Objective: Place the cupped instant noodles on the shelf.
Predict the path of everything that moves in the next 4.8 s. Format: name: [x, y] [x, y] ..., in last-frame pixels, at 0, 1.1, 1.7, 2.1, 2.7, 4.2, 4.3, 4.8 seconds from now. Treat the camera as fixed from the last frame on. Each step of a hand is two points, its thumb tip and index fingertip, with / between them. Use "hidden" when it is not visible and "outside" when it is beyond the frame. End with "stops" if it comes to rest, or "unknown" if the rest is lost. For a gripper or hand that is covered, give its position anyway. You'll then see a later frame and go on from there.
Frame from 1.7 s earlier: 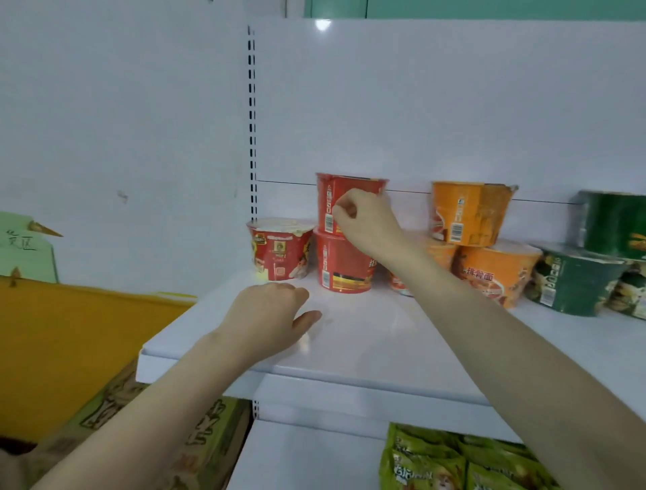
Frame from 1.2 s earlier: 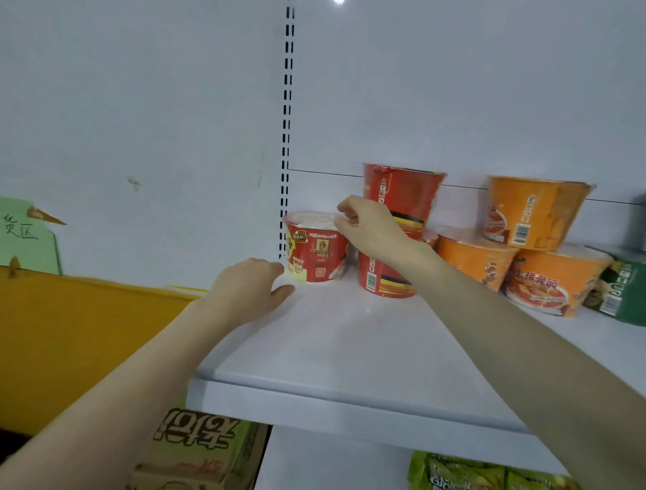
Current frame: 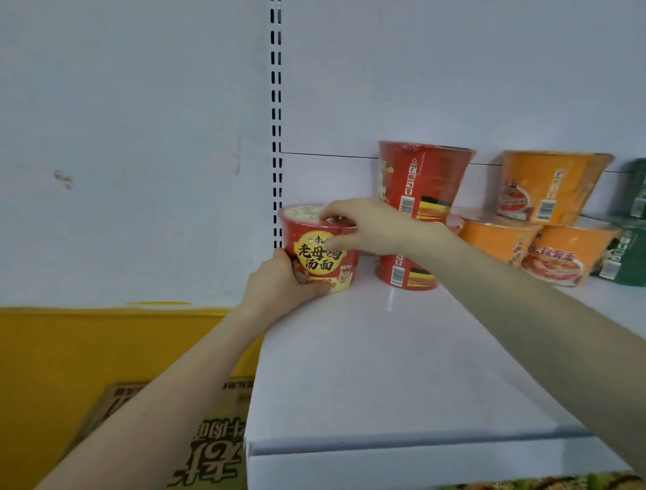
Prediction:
red braised beef noodle cup: [424, 184] [424, 184] [424, 184] [423, 180] [448, 166] [454, 143] [462, 137] [465, 155]
red braised beef noodle cup: [409, 265] [409, 265] [409, 265] [427, 255] [441, 257] [479, 245] stops
left hand: [329, 282]/[293, 257] [338, 302]/[302, 311] [423, 265]/[402, 263] [432, 251]/[429, 230] [428, 240]/[411, 229] [473, 168]/[414, 147] [478, 168]/[429, 146] [465, 227]/[437, 199]
right hand: [321, 242]/[317, 213] [351, 208]/[346, 181] [486, 161]/[485, 136] [471, 157]/[457, 144] [481, 128]/[472, 128] [513, 84]/[497, 81] [511, 96]/[496, 79] [493, 121]/[488, 110]

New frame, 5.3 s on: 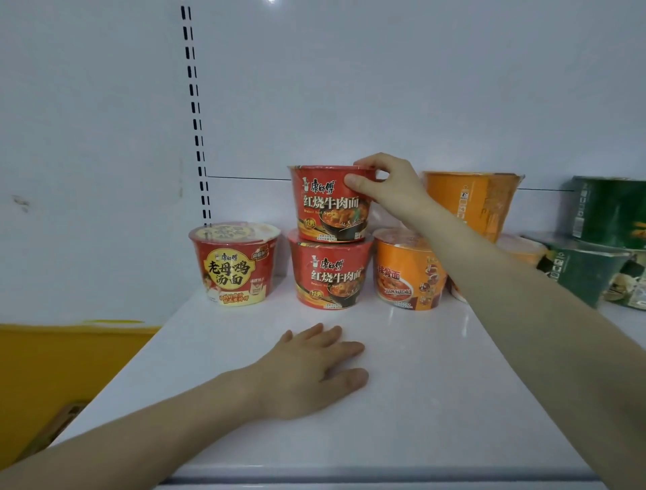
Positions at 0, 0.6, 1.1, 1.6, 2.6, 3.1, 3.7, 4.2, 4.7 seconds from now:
orange noodle cup: [471, 205] [471, 205] [471, 205] [471, 205] [471, 205] [471, 205] [471, 205] [497, 200] [496, 189]
orange noodle cup: [410, 270] [410, 270] [410, 270] [410, 270] [410, 270] [410, 270] [410, 270] [420, 272] [425, 272]
left hand: [363, 373]/[366, 338] [346, 298]/[299, 271] [344, 293]/[299, 266] [343, 293]/[299, 267] [345, 301]/[309, 289] [469, 368]/[437, 350] [455, 307]/[449, 298] [412, 250]/[411, 241] [439, 251]/[432, 237]
right hand: [345, 174]/[352, 163] [349, 172]/[357, 159] [344, 176]/[353, 164] [335, 175]/[343, 164] [353, 176]/[375, 146] [480, 215]/[477, 221] [519, 184]/[530, 150] [501, 177]/[506, 159] [501, 166]/[508, 145]

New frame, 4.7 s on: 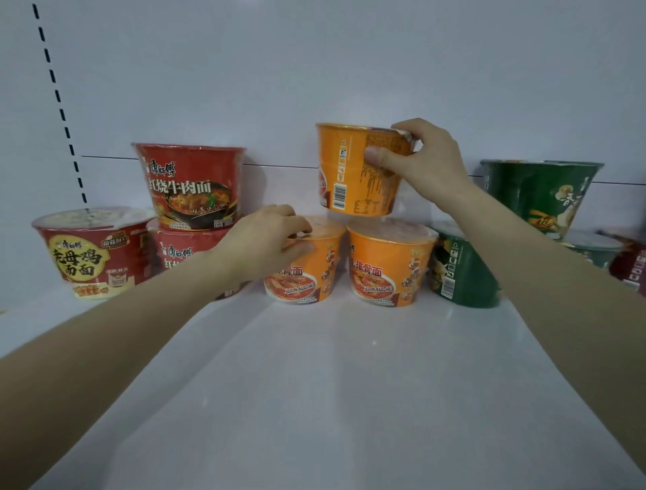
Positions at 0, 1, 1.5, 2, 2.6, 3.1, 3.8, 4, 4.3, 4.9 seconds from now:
orange noodle cup: [361, 170] [356, 171] [339, 160] [322, 157] [328, 160] [327, 161] [336, 162] [338, 162] [348, 164] [366, 156]
left hand: [310, 240]/[311, 224] [314, 245]/[321, 223] [349, 172]/[309, 131] [331, 158]/[293, 130] [337, 165]/[300, 137] [335, 165]/[298, 136] [343, 164]/[305, 134] [346, 163]/[307, 133] [358, 167]/[320, 137] [375, 185]/[326, 136]
right hand: [368, 143]/[389, 122] [360, 145]/[380, 125] [353, 127]/[367, 111] [368, 254]/[371, 237] [398, 253]/[378, 232] [384, 254]/[376, 230] [394, 249]/[377, 235] [394, 250]/[378, 234] [414, 155]/[416, 131] [378, 112]/[393, 110]

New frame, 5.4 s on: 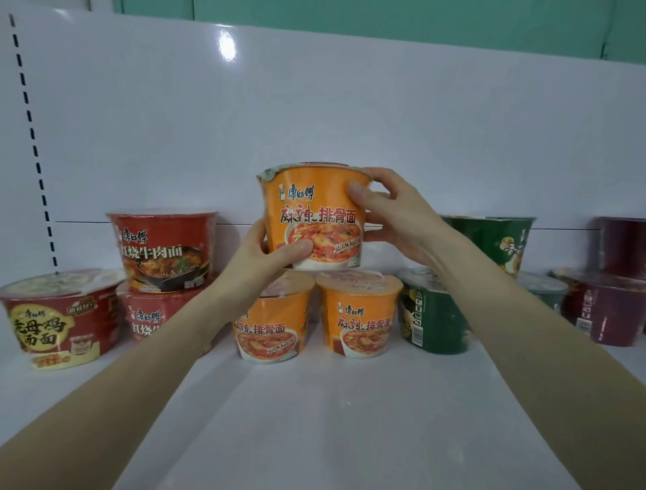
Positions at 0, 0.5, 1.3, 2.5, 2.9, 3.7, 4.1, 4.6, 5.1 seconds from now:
orange noodle cup: [315, 216] [317, 228] [320, 250] stops
green noodle cup: [492, 245] [492, 245] [492, 245] [492, 245] [492, 245] [492, 245] [489, 250] [513, 229] [510, 233]
green noodle cup: [435, 314] [435, 314] [435, 314] [435, 314] [435, 314] [435, 314] [449, 318] [446, 315] [455, 315]
left hand: [319, 243]/[298, 215] [344, 424]/[346, 378] [345, 437]/[349, 389] [420, 480]/[384, 420] outside [566, 341]/[503, 335] [490, 300]/[473, 275] [455, 303]/[449, 283] [446, 294]/[454, 281]
right hand: [346, 185]/[349, 172] [337, 207]/[351, 191] [339, 230]/[347, 210] [400, 250]/[393, 249] [528, 360]/[514, 352] [566, 251]/[565, 224] [506, 236]/[512, 201] [529, 217]/[534, 200] [527, 222]/[533, 200]

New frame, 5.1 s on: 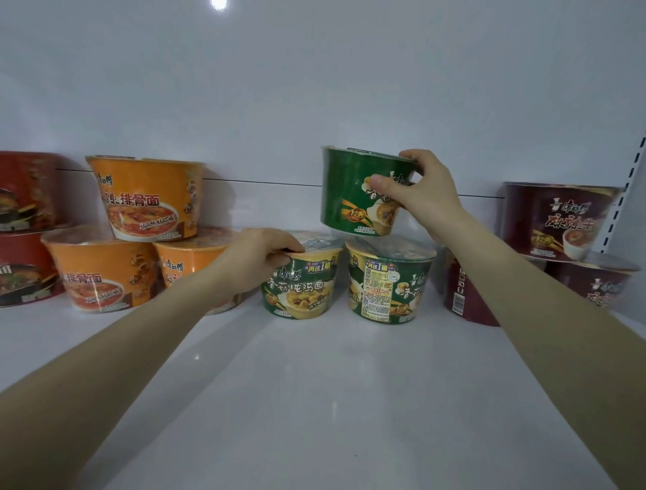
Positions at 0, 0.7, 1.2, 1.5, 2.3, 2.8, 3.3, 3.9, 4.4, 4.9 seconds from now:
green noodle cup: [365, 191] [362, 191] [335, 185] [321, 188] [328, 187] [329, 187] [327, 188] [353, 186] [367, 180] [348, 210]
left hand: [284, 255]/[301, 242] [304, 252]/[306, 229] [345, 194]/[305, 166] [332, 197]/[295, 168] [339, 196]/[303, 167] [340, 195]/[304, 168] [339, 197]/[302, 170] [343, 205]/[335, 186] [343, 252]/[335, 230] [373, 395]/[384, 359]
right hand: [370, 177]/[396, 154] [367, 176]/[394, 153] [423, 182]/[411, 162] [431, 265]/[414, 250] [401, 266]/[393, 249] [404, 264]/[389, 251] [414, 266]/[394, 254] [407, 145]/[404, 132] [399, 152]/[401, 145] [373, 184]/[374, 171]

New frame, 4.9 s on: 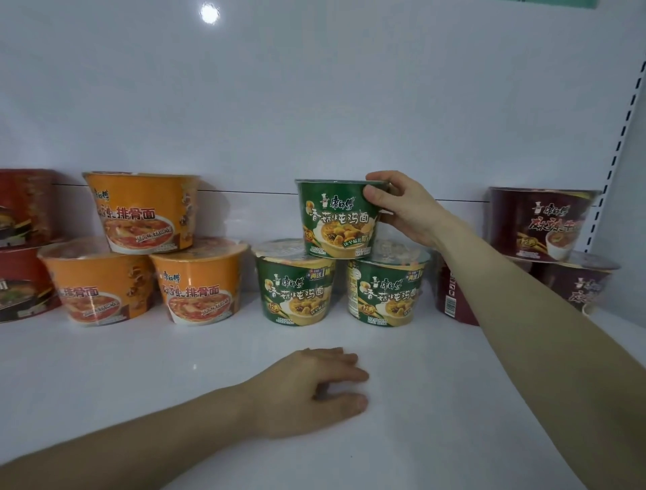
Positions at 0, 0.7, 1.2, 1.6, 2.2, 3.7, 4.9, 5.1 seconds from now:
maroon noodle cup: [541, 223] [541, 223] [541, 223] [541, 223] [557, 224] [578, 207] stops
maroon noodle cup: [459, 293] [459, 293] [459, 293] [459, 293] [532, 291] [505, 289] stops
left hand: [368, 397]/[378, 362] [370, 397]/[381, 363] [461, 388]/[460, 357] [580, 394]/[568, 361] [527, 267]/[512, 249] [567, 213]/[493, 186] [589, 206]/[523, 184] [592, 210]/[521, 187]
right hand: [363, 192]/[364, 180] [365, 192]/[385, 173] [469, 228]/[469, 217] [632, 246]/[640, 230] [555, 203]/[564, 185] [573, 181]/[579, 169] [585, 272]/[574, 260] [582, 274]/[571, 260]

